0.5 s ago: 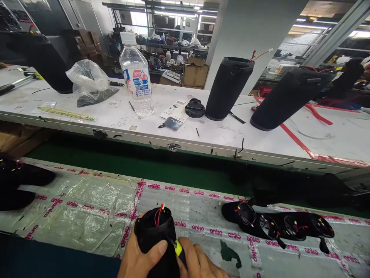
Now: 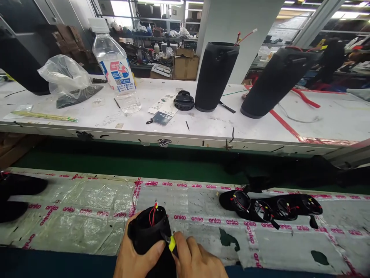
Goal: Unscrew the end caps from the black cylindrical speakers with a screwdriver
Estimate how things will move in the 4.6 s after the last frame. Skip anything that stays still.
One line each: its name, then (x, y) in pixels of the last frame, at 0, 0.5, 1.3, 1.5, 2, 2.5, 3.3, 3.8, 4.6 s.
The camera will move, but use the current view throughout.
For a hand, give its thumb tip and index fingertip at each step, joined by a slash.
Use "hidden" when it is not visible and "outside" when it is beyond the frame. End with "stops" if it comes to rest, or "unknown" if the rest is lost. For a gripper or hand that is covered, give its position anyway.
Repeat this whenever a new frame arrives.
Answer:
yellow and black utility knife: hidden hidden (183, 237) (185, 239) (191, 242) (190, 242) (186, 237) stops
black cylindrical speaker: (151, 241) (156, 245) (160, 244) (160, 245) (161, 245) (164, 245) stops
left hand: (160, 234)/(146, 213) (155, 226)/(150, 208) (163, 232)/(161, 208) (167, 236)/(160, 208) (173, 237)/(160, 205) (173, 237)/(163, 207) (171, 240)/(165, 209) stops

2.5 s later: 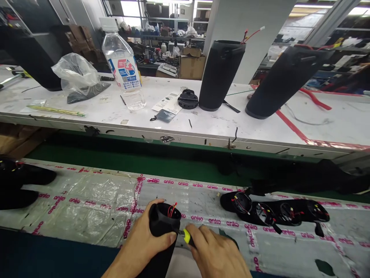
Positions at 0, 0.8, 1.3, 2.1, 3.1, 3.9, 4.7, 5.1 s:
yellow and black utility knife: (187, 237) (184, 232) (185, 235) (184, 235) (219, 159) (224, 198) hidden hidden
black cylindrical speaker: (162, 238) (163, 237) (163, 237) (164, 237) (150, 190) (144, 197) stops
black cylindrical speaker: hidden (222, 164) (222, 164) (222, 164) (225, 160) (188, 207) (168, 232) (169, 232)
left hand: (171, 230)/(163, 202) (170, 234)/(165, 204) (172, 234)/(165, 203) (172, 235)/(166, 204) (158, 193)/(145, 182) (159, 191)/(157, 179) (181, 224)/(174, 196) (178, 229)/(172, 198)
right hand: (193, 240)/(189, 233) (196, 242)/(185, 225) (195, 240)/(185, 229) (199, 243)/(187, 231) (216, 164)/(219, 159) (210, 205)/(212, 199) unknown

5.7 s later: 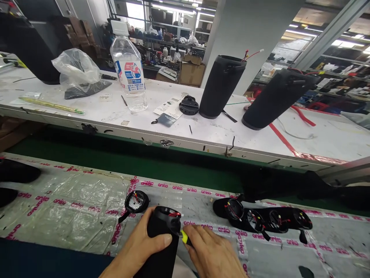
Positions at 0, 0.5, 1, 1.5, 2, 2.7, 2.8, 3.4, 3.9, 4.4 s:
yellow and black utility knife: (185, 237) (186, 240) (187, 241) (179, 238) (175, 237) (167, 236) (169, 236) (182, 236) (184, 235) (224, 181)
black cylindrical speaker: (162, 241) (164, 243) (167, 238) (162, 234) (160, 231) (158, 227) (159, 228) (167, 238) (167, 239) (174, 204)
left hand: (169, 234)/(166, 209) (169, 240)/(163, 205) (169, 228)/(162, 204) (166, 221)/(155, 198) (164, 222)/(153, 199) (162, 222)/(146, 199) (164, 221)/(148, 199) (170, 228)/(161, 201) (171, 230)/(162, 201) (171, 210)/(173, 190)
right hand: (194, 244)/(182, 231) (204, 254)/(190, 239) (199, 245)/(186, 235) (185, 244)/(179, 234) (182, 246)/(175, 235) (174, 247)/(171, 233) (175, 246)/(172, 232) (186, 242)/(184, 231) (200, 244)/(187, 228) (226, 187)/(227, 185)

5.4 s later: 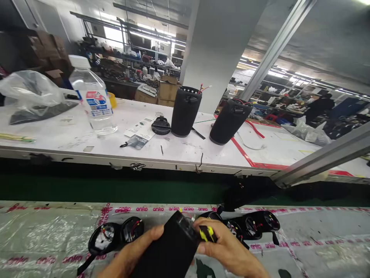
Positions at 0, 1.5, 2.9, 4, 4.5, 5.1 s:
yellow and black utility knife: (206, 233) (167, 268) (160, 276) (169, 270) (165, 274) outside
black cylindrical speaker: (169, 249) (142, 277) outside outside outside outside
left hand: (164, 220)/(186, 227) (153, 264)/(142, 226) (140, 271)/(137, 235) (125, 252)/(149, 251) (143, 271)/(138, 240) outside/(143, 238)
right hand: (197, 245)/(197, 238) (178, 270)/(167, 257) (165, 275)/(161, 268) (161, 276)/(163, 260) outside/(161, 269) outside/(169, 277)

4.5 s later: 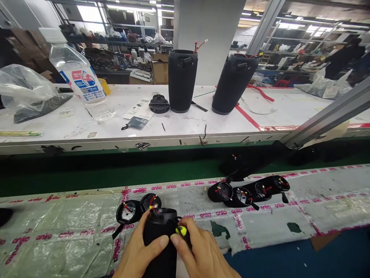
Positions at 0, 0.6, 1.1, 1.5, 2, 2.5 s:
yellow and black utility knife: (182, 230) (185, 233) (189, 234) (187, 237) (224, 166) (223, 160)
black cylindrical speaker: (160, 243) (163, 245) (166, 245) (166, 246) (179, 205) (168, 197)
left hand: (162, 228)/(154, 209) (170, 236)/(158, 207) (173, 240)/(163, 205) (172, 241)/(161, 208) (177, 212)/(172, 186) (169, 204)/(172, 185)
right hand: (177, 239)/(177, 227) (189, 233)/(185, 232) (200, 233)/(190, 233) (203, 243)/(190, 237) (221, 171)/(222, 168) (221, 165)/(223, 162)

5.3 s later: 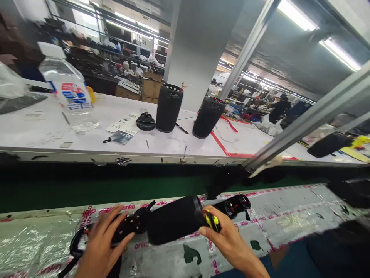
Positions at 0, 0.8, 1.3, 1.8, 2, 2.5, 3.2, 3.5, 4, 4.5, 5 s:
yellow and black utility knife: (212, 221) (206, 238) (202, 242) (190, 242) (182, 239) (162, 246) (155, 254) (149, 254) (153, 251) (147, 259) (148, 266)
black cylindrical speaker: (109, 263) (89, 277) outside outside outside outside outside outside hidden hidden hidden
black cylindrical speaker: (175, 220) (168, 245) (164, 252) (149, 264) (140, 270) (138, 257) (132, 259) (129, 260) (125, 270) (124, 275) outside
right hand: (205, 232)/(204, 226) (192, 243)/(195, 245) (187, 247)/(190, 247) (176, 255)/(180, 252) (167, 259)/(170, 250) (160, 249)/(158, 244) (152, 253)/(153, 250) (151, 256)/(147, 255) (153, 256)/(147, 247) (157, 257)/(149, 255) (165, 275)/(153, 264)

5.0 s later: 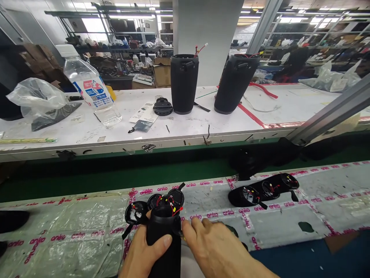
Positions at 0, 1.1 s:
black cylindrical speaker: (164, 243) (155, 240)
left hand: (169, 230)/(163, 213) (152, 224)/(158, 208)
right hand: (200, 242)/(186, 232) (193, 229)/(184, 225)

